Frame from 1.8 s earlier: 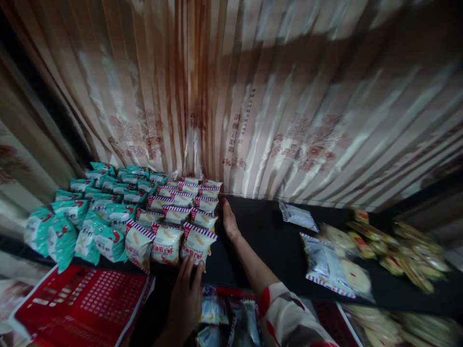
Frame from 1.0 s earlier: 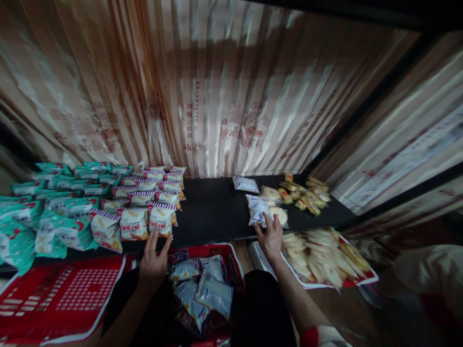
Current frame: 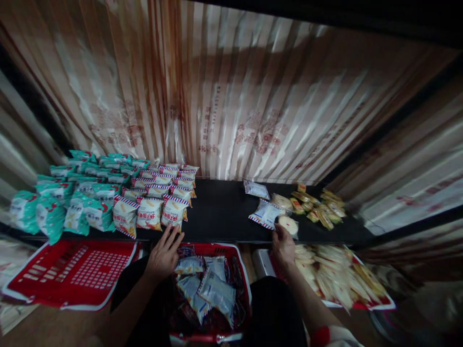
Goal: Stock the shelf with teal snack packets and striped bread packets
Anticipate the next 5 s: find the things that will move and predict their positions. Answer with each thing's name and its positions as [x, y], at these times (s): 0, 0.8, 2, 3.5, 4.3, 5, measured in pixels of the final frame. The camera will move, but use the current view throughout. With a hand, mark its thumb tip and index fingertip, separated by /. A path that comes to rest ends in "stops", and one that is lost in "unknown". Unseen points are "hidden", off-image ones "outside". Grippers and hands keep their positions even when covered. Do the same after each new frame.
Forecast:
striped bread packet: [266, 214] [265, 214] [242, 227] [228, 214] [214, 180] [204, 175]
left hand: [172, 250]/[184, 235] [167, 267]/[176, 250] [223, 236]/[225, 219] [221, 228]/[216, 219] [213, 202]/[212, 193] [209, 193]/[206, 187]
right hand: [275, 231]/[274, 224] [265, 220]/[273, 218] [253, 224]/[250, 223] [232, 227]/[229, 221] [215, 188]/[218, 186] [208, 182]/[210, 177]

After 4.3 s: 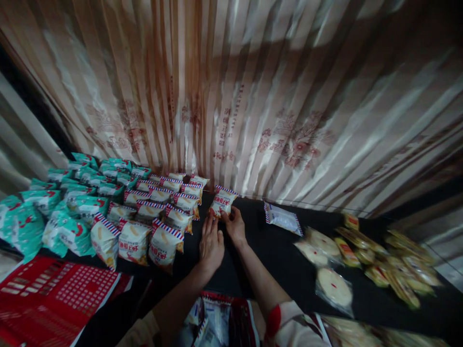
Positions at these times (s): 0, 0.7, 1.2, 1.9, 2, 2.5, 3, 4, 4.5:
striped bread packet: [223, 202] [210, 193] stops
striped bread packet: [283, 219] [283, 219] [283, 219] [255, 224] [247, 231] [244, 262] [231, 261] [222, 225] [215, 210]
left hand: [218, 232]/[219, 218] [215, 218]/[213, 208] [215, 224]/[214, 216] [222, 255]/[230, 245] [224, 259]/[229, 245] [233, 281]/[227, 252] [221, 278]/[216, 262] [214, 265]/[212, 240] [211, 250]/[209, 229]
right hand: [223, 212]/[228, 207] [216, 201]/[220, 195] [230, 205]/[234, 196] [254, 234]/[247, 224] [253, 239]/[246, 230] [262, 261]/[256, 250] [242, 270]/[241, 262] [223, 232]/[224, 229] [217, 215]/[218, 213]

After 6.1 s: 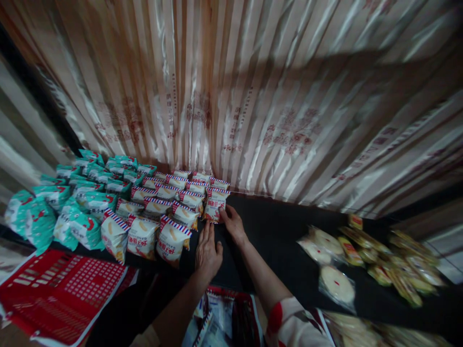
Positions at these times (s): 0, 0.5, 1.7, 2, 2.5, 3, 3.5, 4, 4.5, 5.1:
striped bread packet: [213, 335] [213, 335] [208, 340] [220, 333] [216, 328] [206, 302] [215, 281] [226, 269] [225, 229] [216, 215]
left hand: [216, 243]/[214, 225] [217, 246]/[220, 236] outside outside/[205, 321] outside/[203, 316] [199, 322]/[187, 307] [203, 332]/[197, 316] [220, 329]/[213, 321] [208, 289]/[215, 274] [209, 263]/[215, 242]
right hand: [221, 209]/[222, 206] [292, 240]/[294, 231] outside outside/[223, 346] outside/[221, 330] outside/[228, 309] [242, 329]/[238, 301] [226, 311]/[225, 294] [225, 246]/[227, 241] [218, 229]/[218, 224]

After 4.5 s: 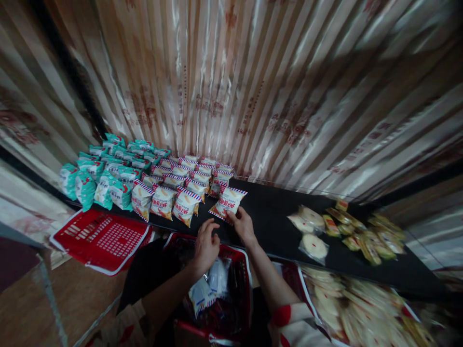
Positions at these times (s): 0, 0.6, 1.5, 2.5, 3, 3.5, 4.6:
striped bread packet: [228, 203] [221, 191] stops
striped bread packet: [200, 294] [200, 294] [200, 294] [197, 287] [204, 290] [219, 284] [221, 270]
left hand: [214, 237]/[220, 228] [215, 223]/[220, 209] [215, 220]/[218, 204] [191, 298]/[193, 276] [191, 286]/[198, 271] [202, 274]/[202, 265] [208, 273]/[207, 264]
right hand: [228, 211]/[229, 209] [223, 200]/[223, 197] [224, 193]/[228, 187] [205, 296]/[202, 276] [213, 294]/[211, 277] unknown

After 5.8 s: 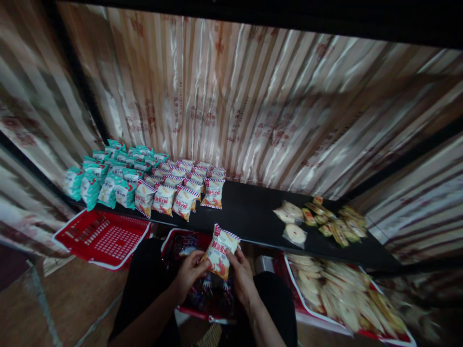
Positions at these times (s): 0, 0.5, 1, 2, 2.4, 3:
striped bread packet: [221, 252] [211, 242] [220, 222] [212, 197] stops
left hand: [210, 261]/[206, 255] [205, 249]/[203, 246] [208, 235]/[208, 228] [207, 225]/[209, 210] [206, 225]/[209, 210] [207, 225]/[213, 211]
right hand: [226, 249]/[226, 244] [216, 253]/[214, 245] [222, 232]/[221, 228] [213, 205]/[215, 200] [212, 206]/[217, 199] [227, 201]/[222, 199]

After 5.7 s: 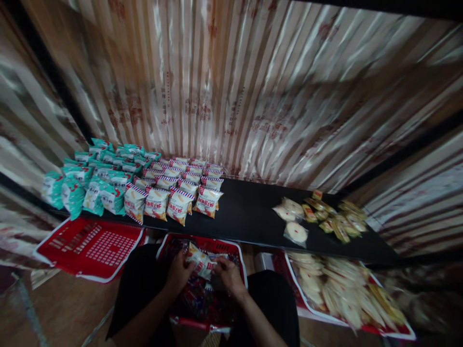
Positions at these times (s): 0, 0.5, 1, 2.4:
striped bread packet: [202, 262] [206, 256] [222, 223] [209, 212]
left hand: [190, 262]/[185, 250] [201, 251]/[195, 241] [216, 219]/[206, 202] [195, 241]/[198, 222]
right hand: [212, 265]/[210, 264] [224, 271]/[221, 268] [233, 216]/[226, 209] [209, 219]/[210, 212]

